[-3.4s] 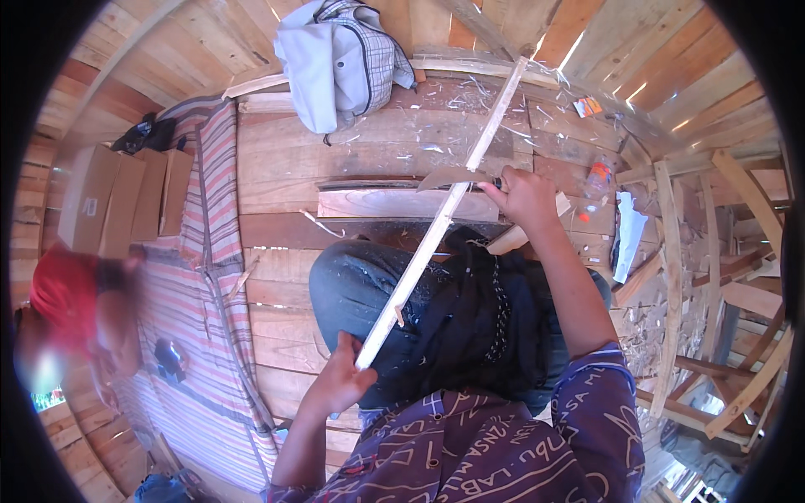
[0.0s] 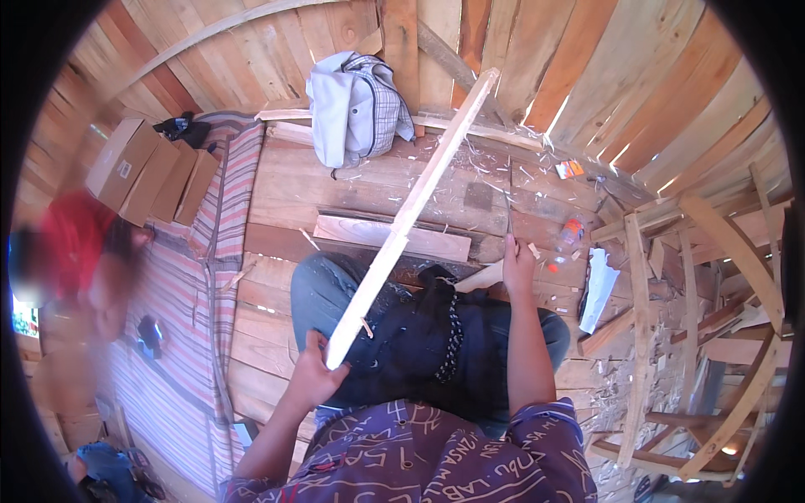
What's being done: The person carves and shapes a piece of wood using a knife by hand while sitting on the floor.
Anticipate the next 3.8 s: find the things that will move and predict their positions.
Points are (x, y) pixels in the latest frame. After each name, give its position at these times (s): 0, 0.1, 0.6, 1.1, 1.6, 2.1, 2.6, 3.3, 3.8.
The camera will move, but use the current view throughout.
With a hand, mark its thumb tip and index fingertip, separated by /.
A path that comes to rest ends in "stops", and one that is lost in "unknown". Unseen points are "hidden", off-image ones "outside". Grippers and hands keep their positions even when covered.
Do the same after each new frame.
long pale wooden slat: (405, 221) (397, 219) (397, 257) (415, 242) (427, 258) (421, 252) (421, 255) (420, 248) (416, 242)
curved-blade knife: (509, 220) (511, 212) (471, 218) (482, 216) (480, 223) (467, 223) (478, 194) (470, 222) (470, 202)
left hand: (344, 365)/(322, 346) (338, 366)/(316, 348) (296, 381)/(281, 367) (300, 373)/(291, 357) (303, 381)/(290, 361) (301, 378)/(289, 360) stops
right hand: (507, 238)/(508, 245) (506, 235)/(505, 241) (480, 237)/(469, 248) (481, 238)/(479, 251) (476, 249)/(479, 254) (474, 245)/(476, 260) (462, 240)/(467, 255) (450, 261)/(459, 264) (455, 244)/(460, 251)

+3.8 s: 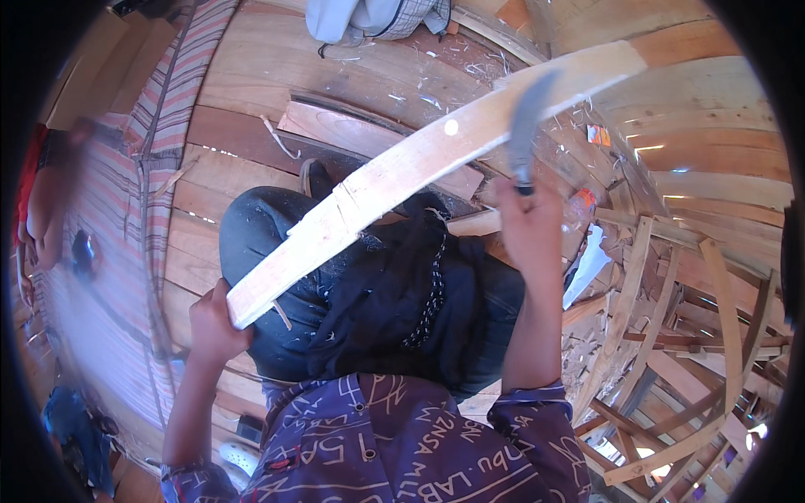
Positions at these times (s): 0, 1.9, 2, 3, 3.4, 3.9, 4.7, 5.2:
long pale wooden slat: (418, 161) (405, 168) (406, 167) (412, 171) (418, 170) (403, 170) (400, 182) (384, 208)
curved-blade knife: (521, 143) (537, 134) (493, 151) (522, 129) (541, 137) (460, 158) (465, 211) (482, 219)
left hand: (242, 318)/(232, 297) (239, 325)/(228, 292) (240, 325)/(228, 292) (241, 323)/(230, 296) (245, 321)/(233, 294) (243, 318)/(234, 298) (262, 335)/(240, 310) (249, 346)/(242, 331)
right hand: (484, 190)/(485, 200) (500, 186)/(508, 195) (481, 194)/(489, 205) (473, 186)/(478, 193) (478, 181)/(483, 201) (449, 200)/(452, 209) (436, 240)/(446, 263) (453, 245)/(459, 263)

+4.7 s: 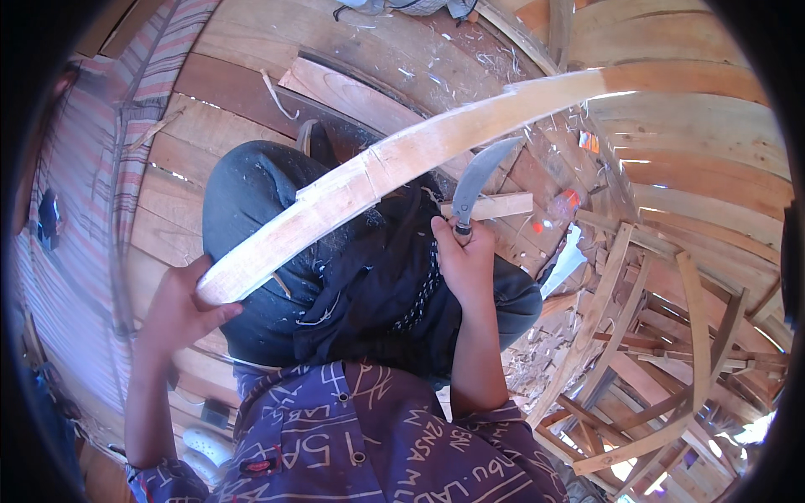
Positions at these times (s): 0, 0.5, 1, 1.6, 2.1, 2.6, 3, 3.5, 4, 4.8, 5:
long pale wooden slat: (407, 155) (389, 179) (396, 177) (394, 165) (399, 164) (387, 161) (391, 165) (391, 167) (393, 167) (387, 163) (383, 161)
curved-blade knife: (469, 192) (485, 202) (491, 152) (480, 141) (532, 128) (486, 131) (492, 124) (465, 126) (539, 123) (510, 121) (478, 129)
left hand: (242, 312)/(215, 282) (226, 324)/(218, 306) (231, 308)/(220, 304) (232, 305)/(225, 293) (232, 305)/(227, 290) (231, 305)/(226, 291) (232, 304)/(227, 293) (235, 304)/(226, 296) (233, 303)/(225, 295) stops
right hand: (436, 219)/(444, 243) (454, 225)/(457, 245) (463, 190)/(465, 203) (471, 180)/(473, 197) (492, 173)/(495, 189) (485, 168)/(490, 184) (470, 182)/(478, 195) (471, 171)/(478, 184) (498, 164)/(504, 177) (501, 162)/(502, 178) (461, 181)/(466, 202)

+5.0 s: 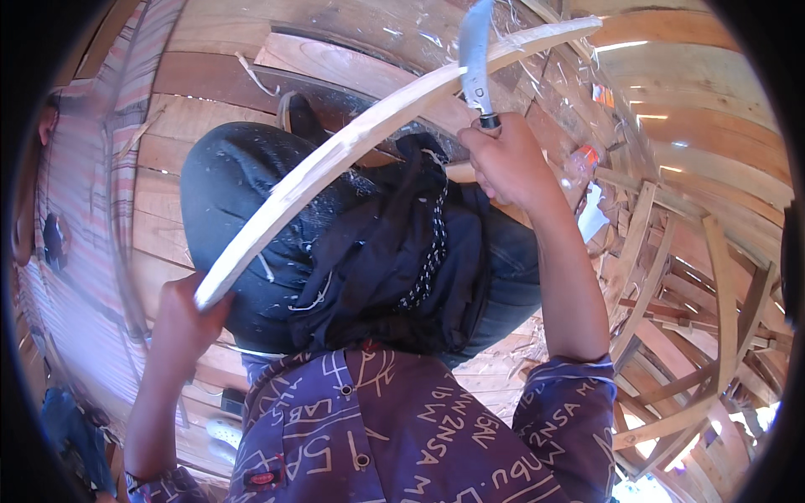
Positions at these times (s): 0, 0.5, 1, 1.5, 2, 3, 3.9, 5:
long pale wooden slat: (374, 126) (376, 129) (374, 132) (369, 114) (418, 110) (405, 96) (259, 36) (405, 135)
curved-blade knife: (474, 79) (486, 83) (515, 62) (410, 162) (525, 207) (463, 255) (501, 259) (516, 133)
left hand: (223, 295)/(217, 284) (226, 292)/(219, 284) (228, 297)/(222, 284) (226, 291)/(216, 277) (228, 343)/(212, 329) (301, 307)/(289, 296) (234, 303)/(223, 301) (196, 302)/(191, 289)
right hand: (460, 137)/(469, 161) (478, 134)/(487, 146) (489, 112)/(498, 129) (401, 211)/(407, 217) (498, 249)/(499, 243) (441, 299)/(464, 284) (475, 298)/(497, 289) (515, 188)/(522, 167)

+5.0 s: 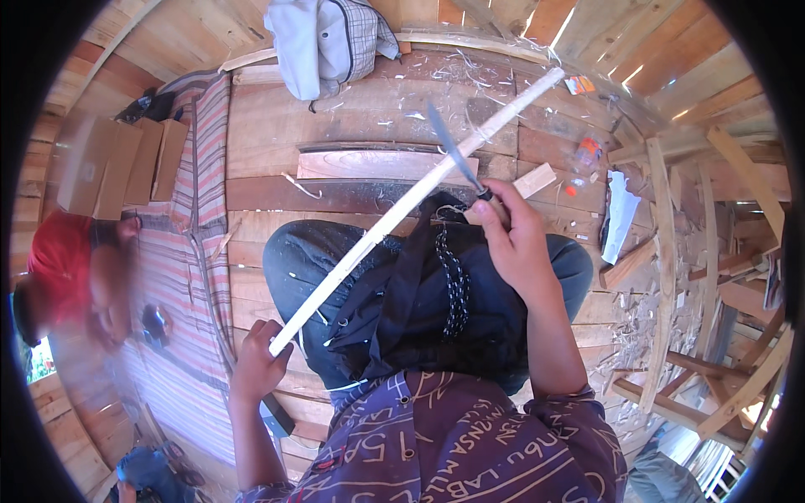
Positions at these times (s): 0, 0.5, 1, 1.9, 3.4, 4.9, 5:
long pale wooden slat: (413, 200) (433, 205) (439, 210) (437, 215) (421, 195) (436, 184) (439, 180)
curved-blade knife: (463, 166) (426, 211) (457, 197) (482, 172) (404, 214) (375, 278) (371, 281)
left hand: (285, 347)/(281, 338) (301, 348)/(290, 337) (306, 349)/(290, 336) (308, 353)/(292, 337) (306, 349)/(291, 330) stops
right hand: (479, 205)/(483, 188) (459, 241)/(472, 220) (480, 231)/(499, 223) (497, 207)/(517, 212) (438, 228)/(471, 226) (400, 290)/(429, 283) (391, 302)/(416, 298)

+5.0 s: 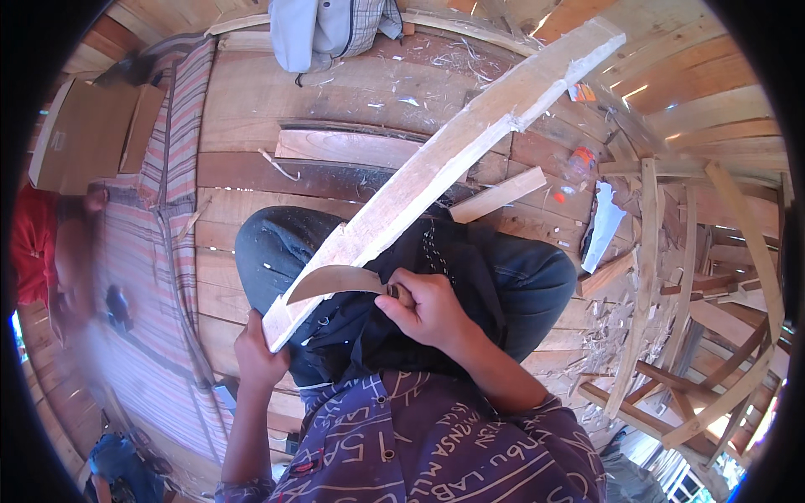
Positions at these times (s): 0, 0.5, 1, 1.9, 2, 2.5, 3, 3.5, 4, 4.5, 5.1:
long pale wooden slat: (430, 172) (397, 148) (408, 183) (399, 179) (392, 180) (384, 176) (378, 175) (376, 179) (392, 177) (352, 174) (250, 83)
curved-blade knife: (353, 279) (503, 207) (489, 132) (375, 201) (385, 170) (455, 110) (410, 145) (427, 116) (326, 232) (419, 236) (484, 215)
left hand: (278, 338)/(266, 325) (271, 354)/(268, 333) (262, 350)/(267, 338) (260, 344)/(262, 336) (260, 344)/(262, 336) (261, 344)/(259, 339) (261, 346)/(258, 338) (261, 344)/(257, 337) (265, 344)/(260, 330) (269, 346)/(266, 342) (281, 276)/(287, 275)
right hand: (374, 303)/(401, 299) (472, 249)/(479, 239) (477, 192)/(477, 195) (400, 222)/(430, 228) (415, 202)/(441, 211) (446, 155)/(460, 173) (428, 178)/(445, 191) (422, 163)/(436, 178) (352, 259)/(373, 257) (417, 271)/(425, 275) (464, 247)/(466, 254)

